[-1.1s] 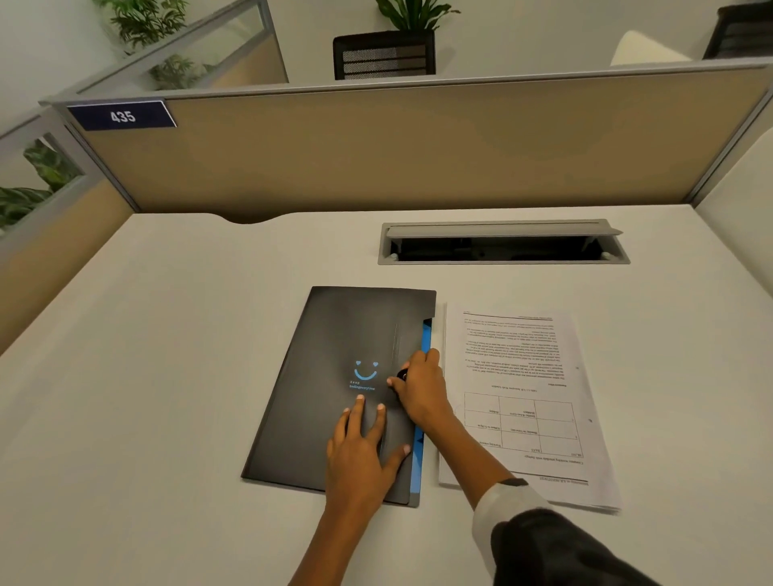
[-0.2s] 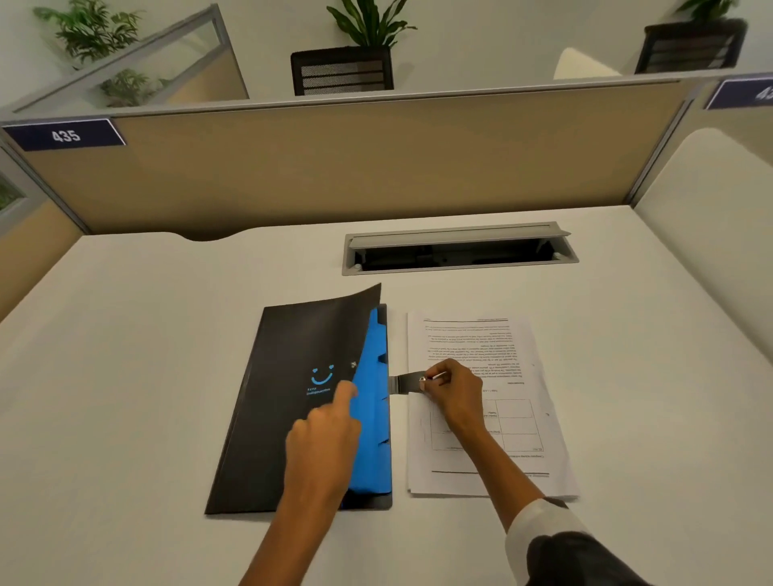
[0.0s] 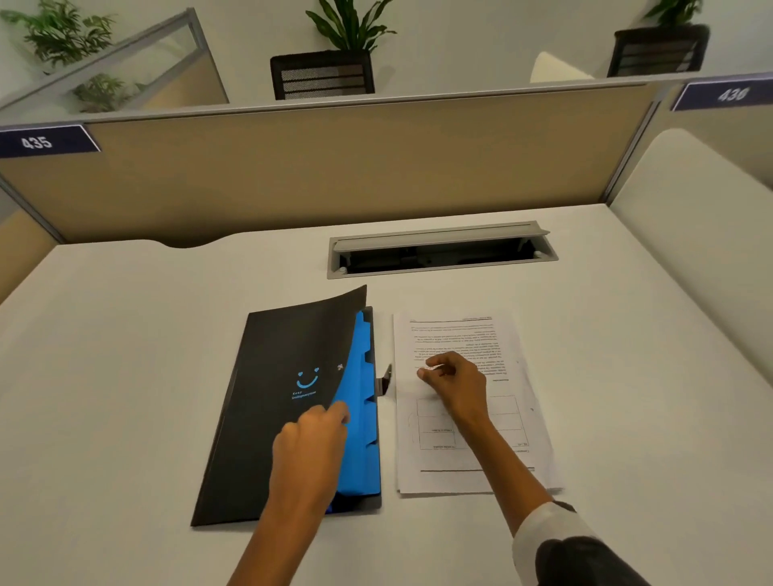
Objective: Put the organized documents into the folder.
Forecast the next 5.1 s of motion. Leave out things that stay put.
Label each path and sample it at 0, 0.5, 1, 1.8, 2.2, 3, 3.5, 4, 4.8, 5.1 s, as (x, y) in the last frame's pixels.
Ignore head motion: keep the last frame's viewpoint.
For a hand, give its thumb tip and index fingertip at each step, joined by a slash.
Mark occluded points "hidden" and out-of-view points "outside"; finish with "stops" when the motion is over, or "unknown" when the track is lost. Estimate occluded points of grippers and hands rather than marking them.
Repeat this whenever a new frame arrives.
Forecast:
black folder with blue smiley: (294, 411) (301, 414) (301, 414) (303, 416) (298, 412) (317, 407) (353, 411) (357, 414) stops
stack of printed white papers: (469, 399) (464, 400) (462, 398) (482, 368) (498, 275) (398, 378) (419, 442) hidden hidden hidden
left hand: (348, 427)/(347, 407) (373, 469)/(407, 414) (377, 456)/(403, 414) (356, 443)/(365, 397) (317, 406)/(323, 372) (358, 401)/(346, 363) (411, 428)/(403, 388) (431, 436)/(424, 402) (412, 490)/(403, 435) (409, 490)/(402, 436)
right hand: (433, 366)/(440, 363) (504, 402)/(541, 405) (505, 396)/(529, 401) (539, 384)/(532, 385) (540, 317)/(532, 316) (425, 375)/(422, 380) (406, 405)/(406, 420) (437, 409)/(439, 399) (426, 404)/(421, 381) (419, 411)/(416, 383)

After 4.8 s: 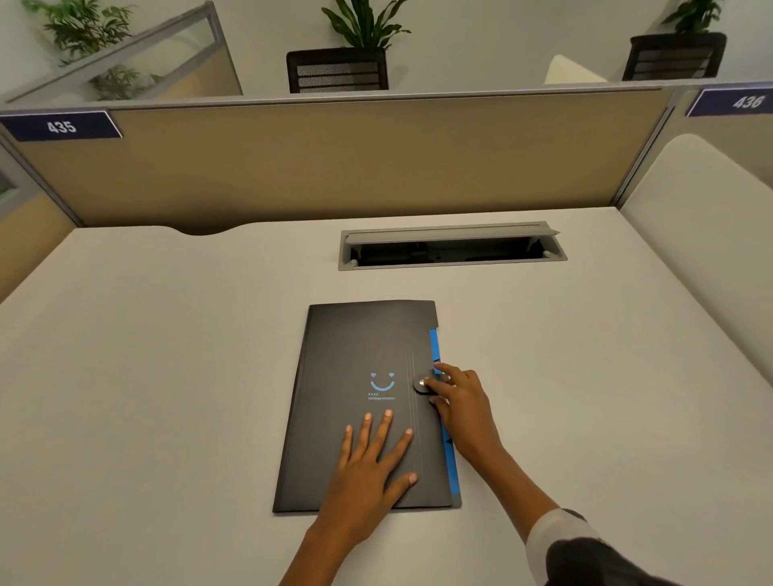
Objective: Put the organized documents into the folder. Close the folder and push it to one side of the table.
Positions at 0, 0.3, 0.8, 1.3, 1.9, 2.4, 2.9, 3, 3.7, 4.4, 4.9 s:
black folder with blue smiley: (368, 399) (368, 400) (367, 399) (368, 400) (363, 397) (325, 382) (274, 313) (273, 306) (271, 283) (278, 276) (274, 276)
left hand: (418, 474)/(410, 422) (415, 474)/(408, 422) (414, 474)/(407, 423) (415, 472)/(402, 420) (410, 506)/(394, 432) (312, 467)/(321, 482) (262, 389)/(236, 371) (260, 376)/(231, 360) (262, 347)/(231, 333) (259, 346)/(225, 321) (266, 338)/(237, 332)
right hand: (432, 394)/(428, 372) (425, 400)/(423, 373) (429, 411)/(424, 369) (439, 414)/(430, 371) (427, 412)/(425, 370) (382, 458)/(373, 417) (317, 388)/(312, 350) (309, 380)/(304, 343) (298, 340)/(308, 352) (296, 343)/(314, 360) (297, 343)/(315, 357)

